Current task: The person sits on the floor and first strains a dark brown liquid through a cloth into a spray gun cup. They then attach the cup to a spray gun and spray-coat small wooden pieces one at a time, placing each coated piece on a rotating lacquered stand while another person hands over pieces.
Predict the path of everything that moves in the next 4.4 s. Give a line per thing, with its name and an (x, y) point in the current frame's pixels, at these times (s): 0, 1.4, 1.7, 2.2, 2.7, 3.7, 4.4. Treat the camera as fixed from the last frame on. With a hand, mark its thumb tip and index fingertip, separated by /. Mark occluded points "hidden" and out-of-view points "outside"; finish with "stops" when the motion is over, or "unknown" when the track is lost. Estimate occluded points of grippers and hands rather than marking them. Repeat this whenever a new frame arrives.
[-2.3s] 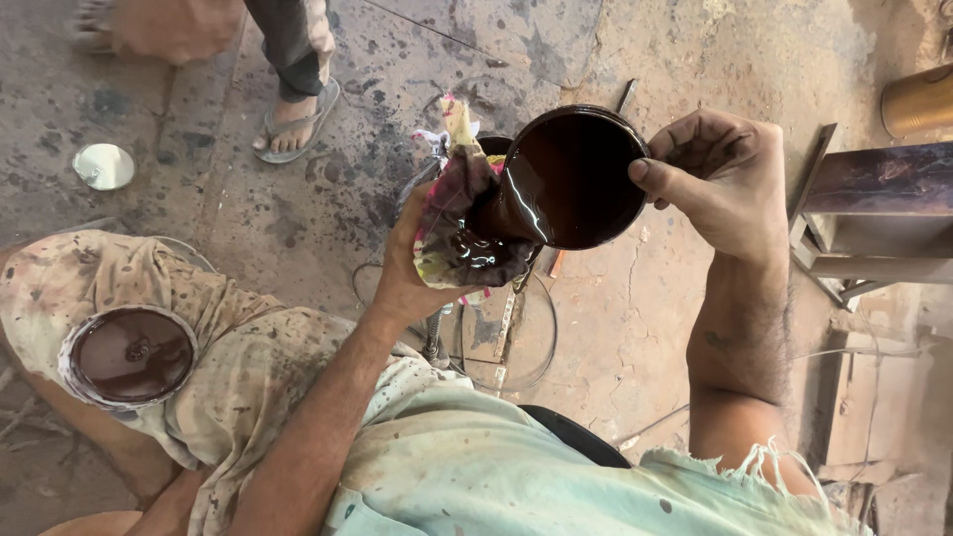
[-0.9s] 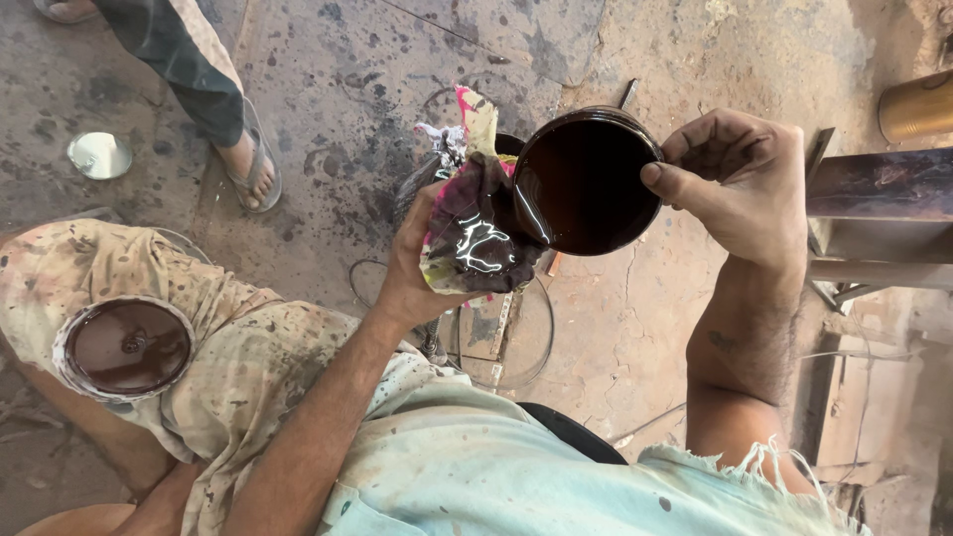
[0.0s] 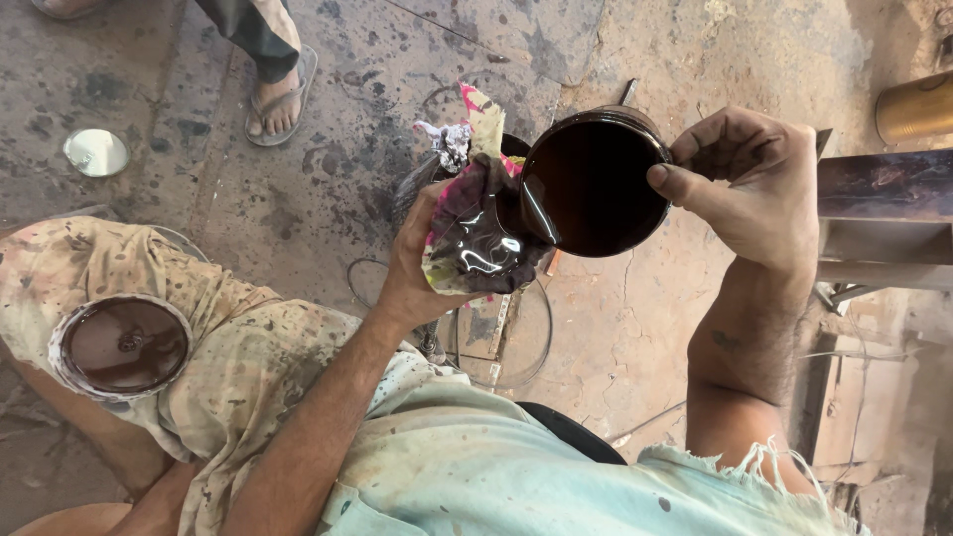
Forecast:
left hand: (508, 288)/(457, 187) (507, 290)/(472, 192) (508, 290)/(472, 191) (511, 289)/(475, 193) (514, 293)/(480, 193) stops
right hand: (658, 172)/(678, 162) (658, 180)/(682, 169) (658, 182)/(680, 169) (658, 185)/(681, 171) (659, 187)/(685, 171) (658, 192)/(688, 174) (657, 196)/(690, 177)

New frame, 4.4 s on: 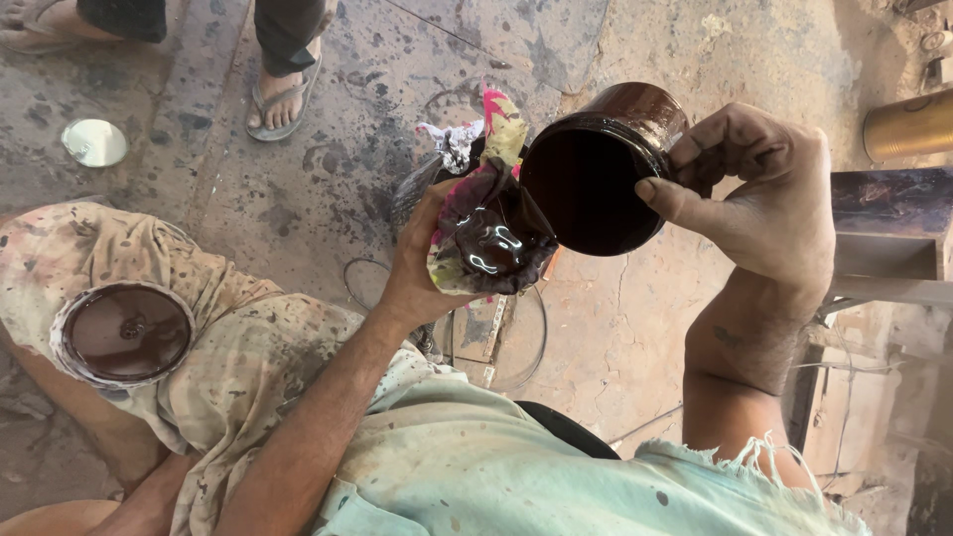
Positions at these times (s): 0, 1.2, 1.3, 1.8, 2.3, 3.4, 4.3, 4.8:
dark metal paint can: (602, 168) (607, 166) (607, 166) (606, 164) (608, 162) (578, 140) hidden hidden
pink and yellow straining cloth: (487, 223) (489, 223) (489, 223) (489, 223) (489, 221) (484, 213) (477, 157) (473, 127)
spray gun with grey cup and hose: (488, 250) (492, 250) (492, 250) (492, 249) (493, 248) (484, 235) (471, 173) (462, 147)
left hand: (511, 284)/(475, 187) (514, 284)/(479, 186) (514, 283)/(479, 186) (515, 284)/(480, 187) (514, 284)/(480, 184) (506, 285)/(468, 172) (478, 222)/(428, 128) (471, 197)/(416, 102)
right hand: (650, 188)/(683, 170) (647, 201)/(681, 176) (645, 202)/(682, 177) (641, 203)/(681, 177) (643, 204)/(678, 169) (628, 139)/(624, 136) (512, 137)/(507, 147) (572, 48)/(524, 67)

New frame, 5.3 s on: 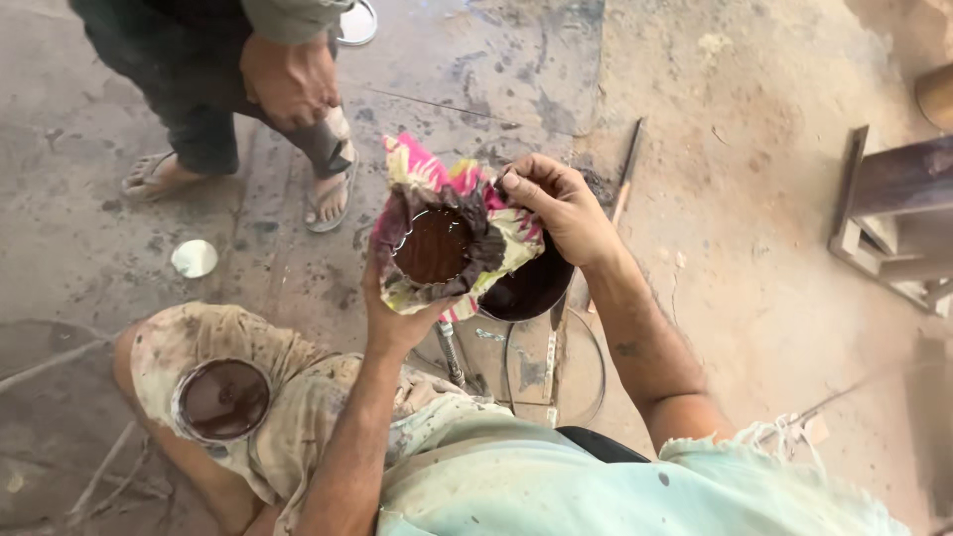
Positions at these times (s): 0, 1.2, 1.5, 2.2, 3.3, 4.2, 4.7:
pink and yellow straining cloth: (450, 231) (423, 218) (416, 255) (420, 250) (515, 228) (560, 199) (548, 215)
spray gun with grey cup and hose: (433, 256) (459, 237) (446, 235) (465, 222) (557, 220) (544, 222) (534, 234)
left hand: (460, 295)/(406, 225) (477, 289)/(442, 241) (457, 290)/(427, 258) (468, 283)/(443, 256) (535, 291)/(554, 257) (554, 252)/(570, 245) (515, 182)/(573, 159)
right hand: (510, 176)/(500, 181) (450, 308)/(414, 264) (451, 404)/(416, 371) (447, 328)/(448, 302) (525, 274)/(525, 265) (515, 277)/(525, 257) (517, 275)/(521, 257)

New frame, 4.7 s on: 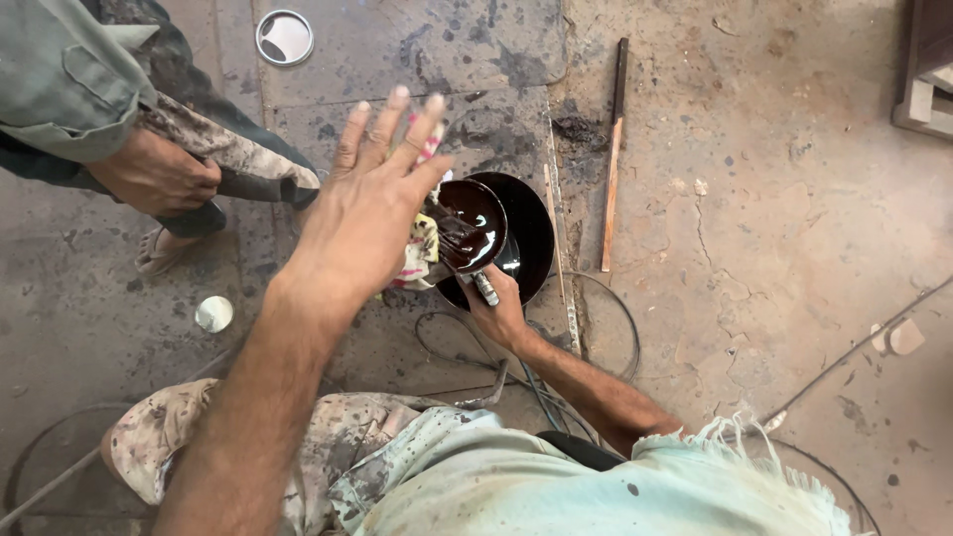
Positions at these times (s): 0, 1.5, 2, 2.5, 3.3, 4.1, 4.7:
pink and yellow straining cloth: (429, 226) (473, 224) (490, 182) (485, 167) (447, 277) stops
spray gun with grey cup and hose: (468, 228) (473, 245) (482, 220) (514, 191) (570, 186) (519, 230) (368, 303)
left hand: (378, 202)/(439, 155) (463, 240)/(477, 210) (486, 193)/(502, 156) (487, 179)/(500, 135) (432, 296)/(439, 260) (458, 302)/(417, 243) (416, 331)/(331, 285)
right hand: (459, 277)/(459, 256) (477, 273)/(483, 245) (483, 258)/(492, 231) (502, 247)/(515, 221) (533, 239)/(538, 237) (493, 280)/(490, 271) (414, 339)/(403, 315)

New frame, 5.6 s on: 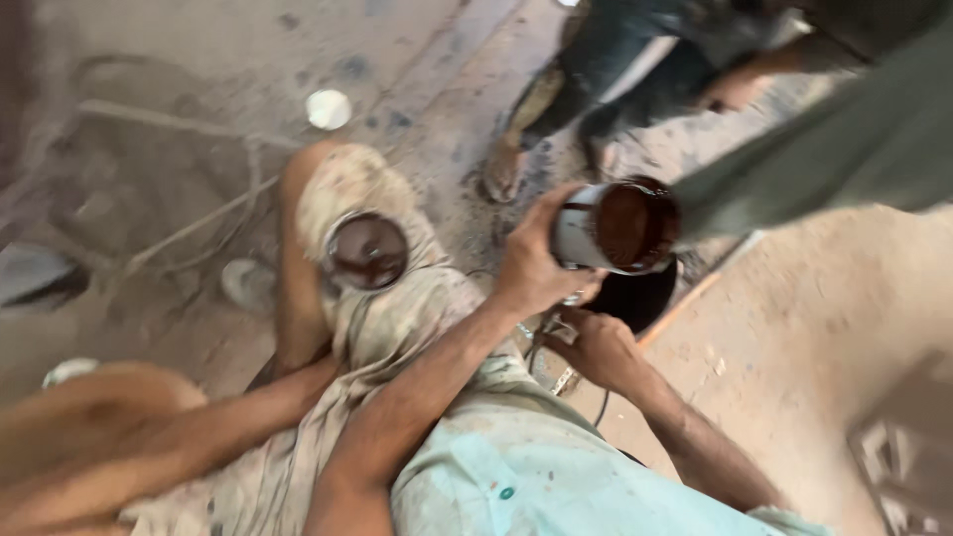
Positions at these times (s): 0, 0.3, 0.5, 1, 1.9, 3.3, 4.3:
spray gun with grey cup and hose: (614, 226) (552, 223) (521, 209) (519, 199) (520, 202) (459, 177) (443, 174)
left hand: (603, 270)/(578, 184) (568, 268)/(538, 191) (547, 258)/(523, 192) (550, 244)/(534, 186) (548, 252)/(526, 185) (551, 252)/(531, 194) (547, 255)/(525, 194)
right hand: (542, 341)/(561, 328) (511, 378)/(535, 361) (535, 348)/(563, 337) (728, 299)/(754, 300) (675, 301)/(704, 302) (494, 338)/(491, 327) (489, 342)/(485, 326)

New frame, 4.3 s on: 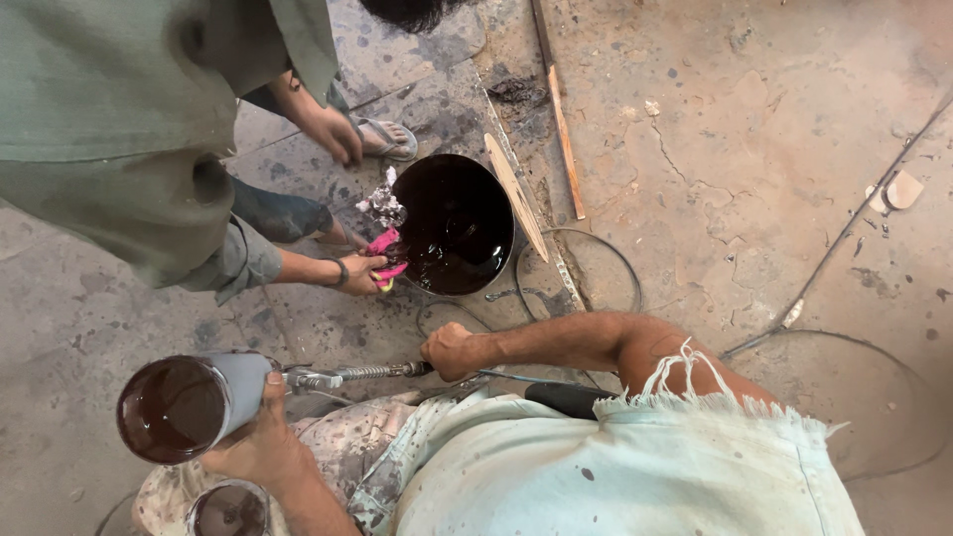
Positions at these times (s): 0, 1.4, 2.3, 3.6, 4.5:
spray gun with grey cup and hose: (197, 404) (260, 355) (225, 371) (184, 405) (148, 385)
round white cup lid with paint-coated underside: (229, 511) (225, 518) (65, 387) (175, 378) (83, 399)
left hand: (275, 376)/(204, 375) (309, 352)/(219, 369) (257, 362)/(172, 383) (232, 384)/(139, 410) (194, 370)/(97, 396)
right hand: (447, 366)/(436, 357) (272, 534)/(175, 515) (100, 424)/(44, 355) (211, 421)/(137, 349) (135, 429)/(5, 406)

